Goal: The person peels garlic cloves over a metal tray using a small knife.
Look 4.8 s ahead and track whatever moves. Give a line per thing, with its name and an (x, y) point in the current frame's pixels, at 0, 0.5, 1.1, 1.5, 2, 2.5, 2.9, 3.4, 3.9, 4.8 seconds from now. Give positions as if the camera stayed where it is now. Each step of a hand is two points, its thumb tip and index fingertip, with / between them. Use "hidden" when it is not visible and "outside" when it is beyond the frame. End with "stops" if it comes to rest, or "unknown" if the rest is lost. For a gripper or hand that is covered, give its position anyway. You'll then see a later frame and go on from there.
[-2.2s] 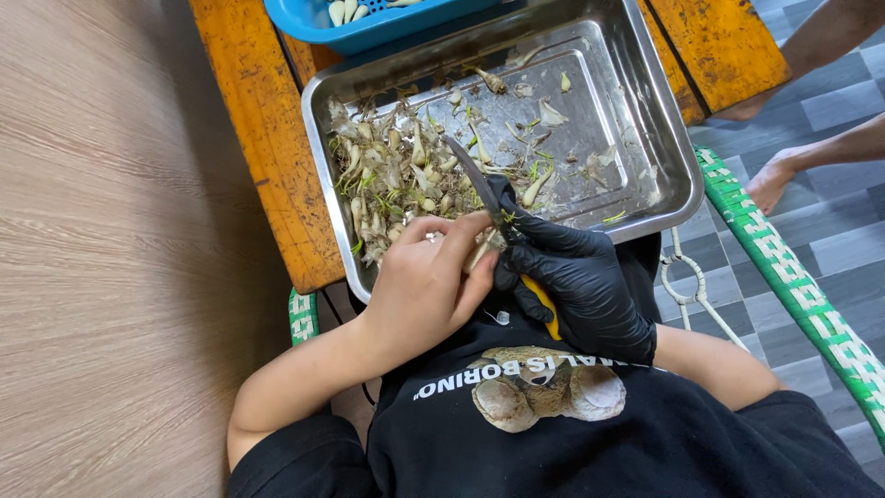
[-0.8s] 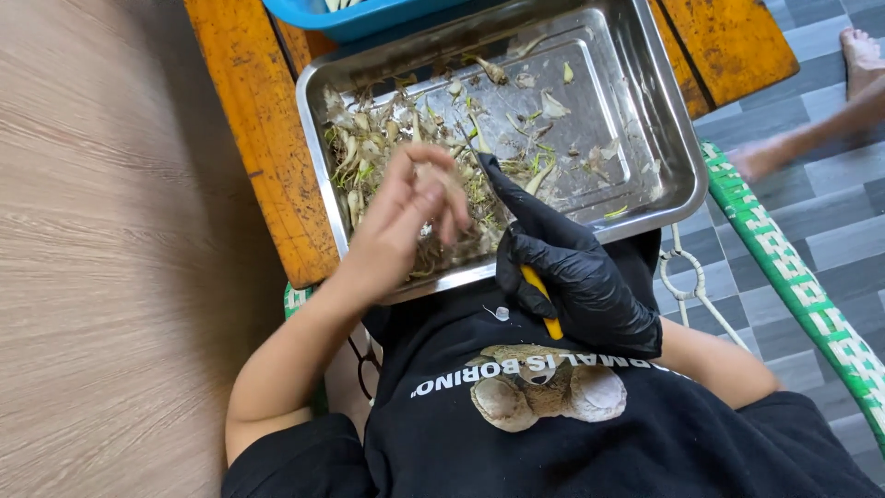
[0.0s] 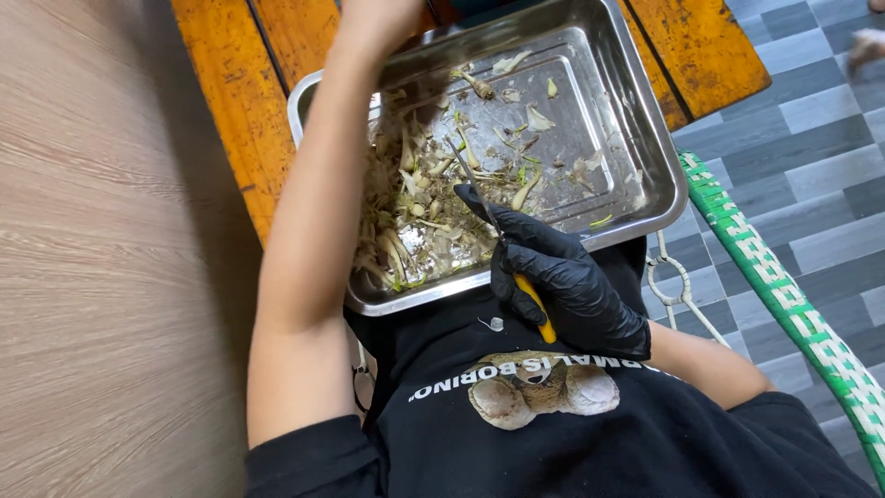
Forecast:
small knife with yellow handle: (501, 238) (519, 236) (481, 250) (486, 256) (489, 256) (491, 255) (496, 255) (494, 264) (489, 268) (485, 273)
blue plastic basket: (477, 6) (525, 13) stops
left hand: (400, 8)/(395, 0) (458, 133)/(458, 114) (388, 229)/(389, 218) (407, 243)/(403, 228) (413, 245)/(408, 223) (409, 245)/(399, 235) (406, 250)/(399, 240) (399, 253)/(395, 235) (378, 251)/(374, 238) (407, 281)/(401, 242)
right hand: (507, 255)/(478, 208) (506, 247)/(485, 209) (482, 273)/(467, 245) (487, 280)/(471, 247) (490, 279)/(473, 253) (493, 281)/(479, 242) (502, 280)/(485, 241) (502, 285)/(474, 247) (501, 290)/(474, 254) (492, 300)/(470, 260)

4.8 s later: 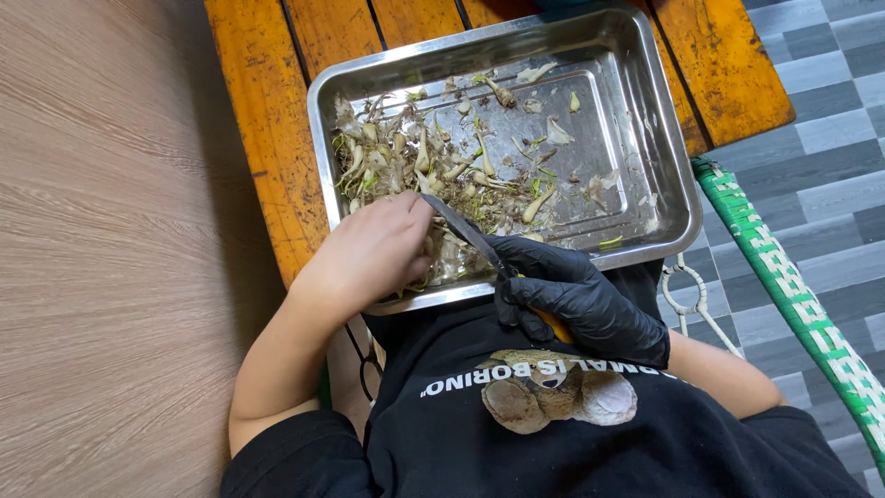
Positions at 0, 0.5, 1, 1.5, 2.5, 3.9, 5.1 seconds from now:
small knife with yellow handle: (501, 263) (500, 264) (503, 260) (502, 262) (613, 131) (530, 195) (499, 236)
left hand: (421, 265)/(417, 226) (423, 244)/(432, 222) (407, 216)/(425, 188) (474, 254)/(504, 170) (423, 217)/(426, 144) (439, 237)/(455, 223) (452, 171)/(453, 169)
right hand: (505, 290)/(487, 249) (507, 288)/(487, 248) (514, 284)/(491, 240) (509, 286)/(487, 220) (595, 166)/(586, 175) (523, 206)/(499, 171) (487, 259)/(484, 180)

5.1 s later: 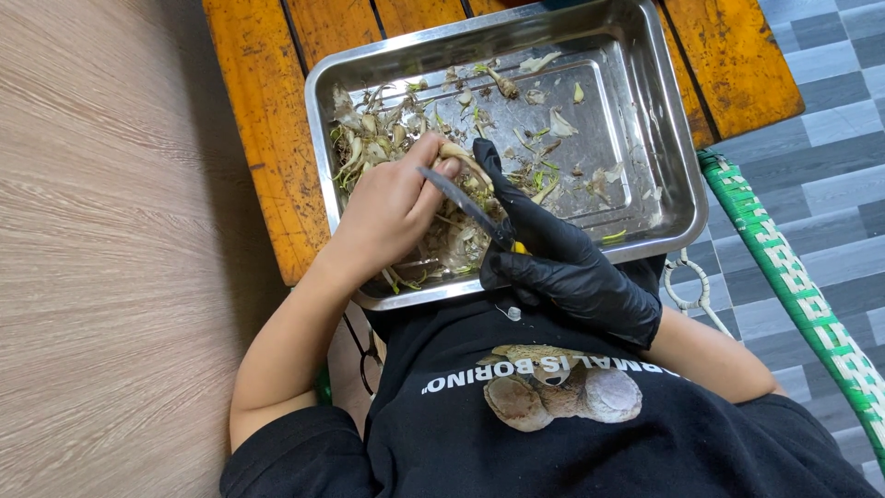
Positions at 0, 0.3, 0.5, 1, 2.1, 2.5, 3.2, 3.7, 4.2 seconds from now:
small knife with yellow handle: (502, 238) (504, 226) (526, 219) (532, 212) (504, 232) (508, 230) (513, 217) (512, 206) (503, 216)
plump garlic clove: (463, 159) (458, 164) (491, 194) (448, 156) (469, 200) (473, 207) (487, 201) (490, 193) (472, 197)
left hand: (454, 172)/(455, 169) (467, 188)/(460, 194) (470, 204)/(476, 190) (444, 164)/(456, 144) (471, 207)/(478, 200) (476, 220)/(473, 215) (491, 211)/(479, 205) (495, 196)/(485, 190) (478, 211)/(469, 197)
right hand: (490, 262)/(486, 181) (502, 254)/(493, 194) (517, 227)/(509, 172) (522, 218)/(499, 153) (498, 261)/(488, 186) (505, 261)/(497, 195) (501, 246)/(496, 199) (503, 239)/(499, 206) (498, 244)/(490, 190)

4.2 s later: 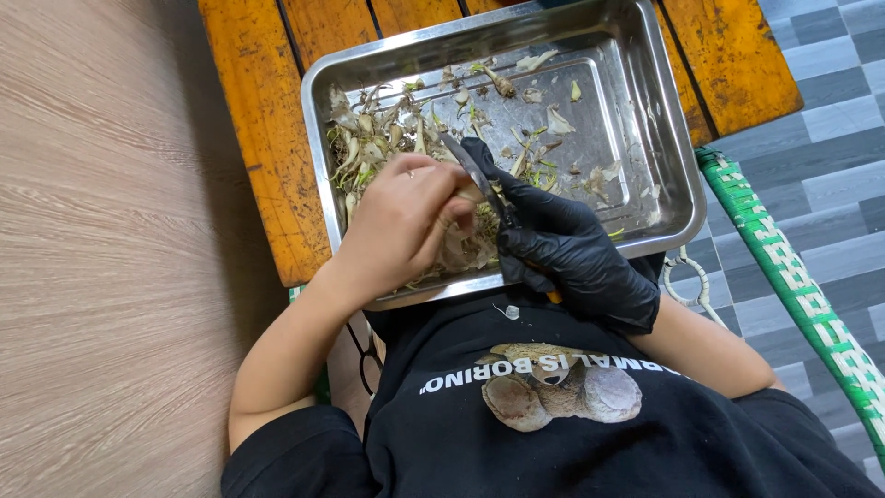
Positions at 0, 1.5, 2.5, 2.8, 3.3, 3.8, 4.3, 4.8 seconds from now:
small knife with yellow handle: (502, 213) (597, 176) (519, 220) (519, 228) (547, 201) (528, 247) (528, 252) (547, 222)
plump garlic clove: (470, 194) (516, 247) (489, 196) (494, 206) (495, 199) (499, 214) (493, 227) (528, 261)
left hand: (476, 208)/(468, 195) (497, 249)/(518, 229) (477, 218)/(494, 213) (477, 229)/(492, 198) (475, 208)/(495, 172) (469, 219)/(504, 209) (475, 231)/(499, 233) (505, 253)/(533, 244)
right hand: (496, 241)/(488, 187) (568, 196)/(590, 162) (518, 253)/(498, 171) (527, 257)/(505, 181) (541, 231)/(531, 152) (532, 273)/(509, 188) (533, 281)/(508, 205) (544, 243)/(530, 178)

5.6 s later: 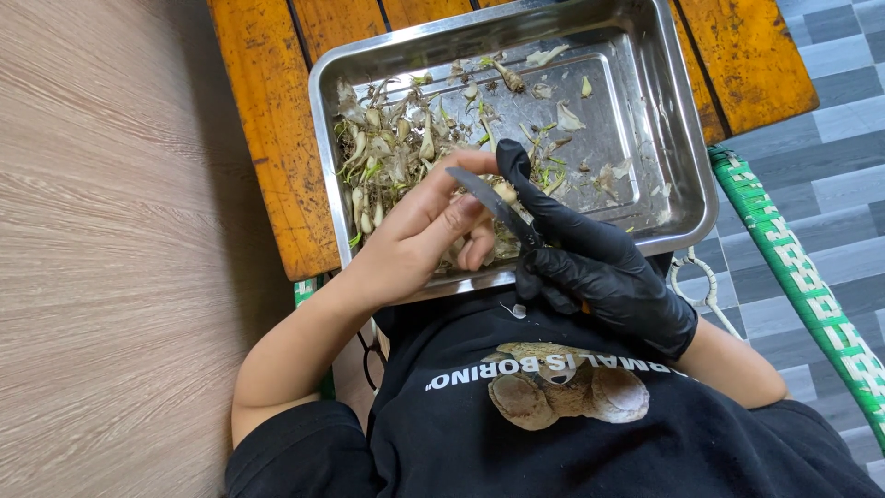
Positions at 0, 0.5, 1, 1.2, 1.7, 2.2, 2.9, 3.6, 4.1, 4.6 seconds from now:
small knife with yellow handle: (526, 234) (552, 211) (527, 224) (527, 227) (532, 216) (534, 204) (518, 217) (509, 234) (524, 236) (529, 219)
plump garlic clove: (499, 194) (456, 150) (454, 192) (456, 198) hidden hidden hidden hidden hidden hidden
slender garlic clove with green sprout: hidden hidden hidden hidden hidden hidden hidden (422, 199) (493, 206) (503, 204)
left hand: (477, 201)/(507, 181) (476, 178)/(493, 135) (481, 197)/(470, 158) (487, 203)/(475, 168) (509, 220)/(514, 218) (386, 135)/(406, 115) (366, 198)/(343, 197) (438, 203)/(430, 199) (479, 212)/(475, 209) (479, 216)/(473, 221)
right hand: (531, 255)/(508, 169) (550, 235)/(536, 151) (527, 254)/(512, 158) (531, 254)/(510, 168) (535, 246)/(526, 179) (536, 227)/(521, 152) (519, 239)/(491, 176) (517, 259)/(487, 184) (519, 248)/(489, 174) (535, 236)/(505, 171)

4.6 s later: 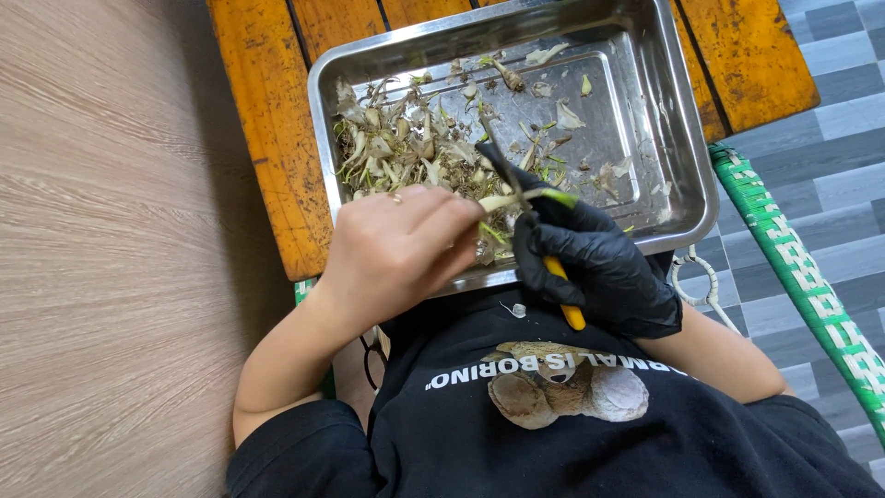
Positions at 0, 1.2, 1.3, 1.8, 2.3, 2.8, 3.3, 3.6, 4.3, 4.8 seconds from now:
small knife with yellow handle: (530, 217) (542, 205) (541, 204) (539, 203) (519, 228) (519, 228) (512, 230) (514, 227) (519, 227) (529, 228)
slender garlic clove with green sprout: (503, 202) (487, 170) (488, 172) (488, 172) (476, 223) hidden hidden hidden hidden hidden
left hand: (479, 214)/(473, 219) (469, 191)/(468, 187) (476, 193)/(474, 194) (425, 146)/(442, 131) (481, 194)/(494, 173) (475, 183)/(489, 173) (472, 191)/(479, 176) (475, 193)/(473, 176) (498, 204)/(484, 207) (500, 207)/(492, 203)
right hand: (535, 235)/(505, 169) (541, 229)/(527, 140) (540, 229)/(525, 138) (540, 227)/(527, 148) (518, 252)/(508, 184) (517, 255)/(501, 169) (510, 255)/(492, 171) (512, 252)/(494, 168) (519, 253)/(503, 185) (526, 248)/(507, 175)

